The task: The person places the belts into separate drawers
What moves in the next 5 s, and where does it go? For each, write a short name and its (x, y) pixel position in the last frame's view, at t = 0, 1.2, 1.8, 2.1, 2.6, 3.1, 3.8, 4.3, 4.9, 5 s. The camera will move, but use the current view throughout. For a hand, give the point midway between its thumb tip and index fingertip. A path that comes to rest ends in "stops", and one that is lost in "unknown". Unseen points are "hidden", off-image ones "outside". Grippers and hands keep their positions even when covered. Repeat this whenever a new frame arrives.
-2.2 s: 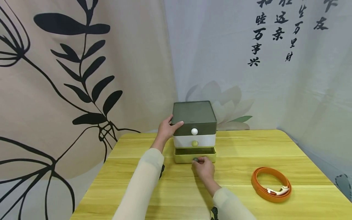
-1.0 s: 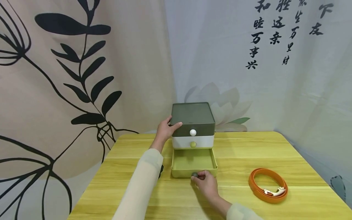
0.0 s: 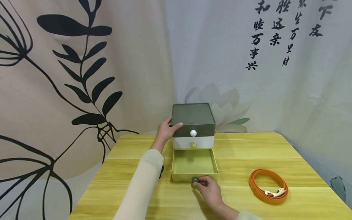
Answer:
coiled orange belt: (268, 186) (268, 186) (268, 186) (268, 186) (268, 186) (269, 186) (268, 183) (267, 182) (260, 178) (258, 176)
right hand: (192, 182) (226, 168) (247, 171) (261, 173) (274, 180) (273, 189) (272, 191) (270, 190) (264, 185) (262, 183)

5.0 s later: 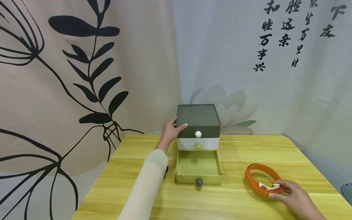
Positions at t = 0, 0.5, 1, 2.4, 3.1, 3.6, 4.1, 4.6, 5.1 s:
coiled orange belt: (264, 180) (250, 173) (238, 168) (209, 162) (206, 162) (201, 162) stops
right hand: (268, 188) (254, 181) (242, 175) (212, 167) (207, 167) (203, 167) (203, 163) (201, 162) (199, 167)

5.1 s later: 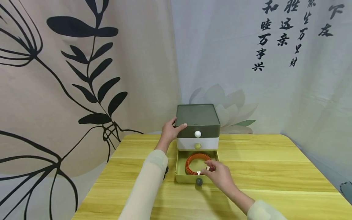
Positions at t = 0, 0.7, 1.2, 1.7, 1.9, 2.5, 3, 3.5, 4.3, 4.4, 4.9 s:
yellow-green drawer with dark knob: (198, 167) (198, 167) (198, 167) (198, 167) (198, 167) (198, 167) (198, 165) (198, 161) (198, 157) stops
right hand: (199, 167) (197, 181) (196, 185) (195, 183) (195, 182) (195, 182) (193, 177) (196, 168) (195, 161) (195, 161) (195, 158)

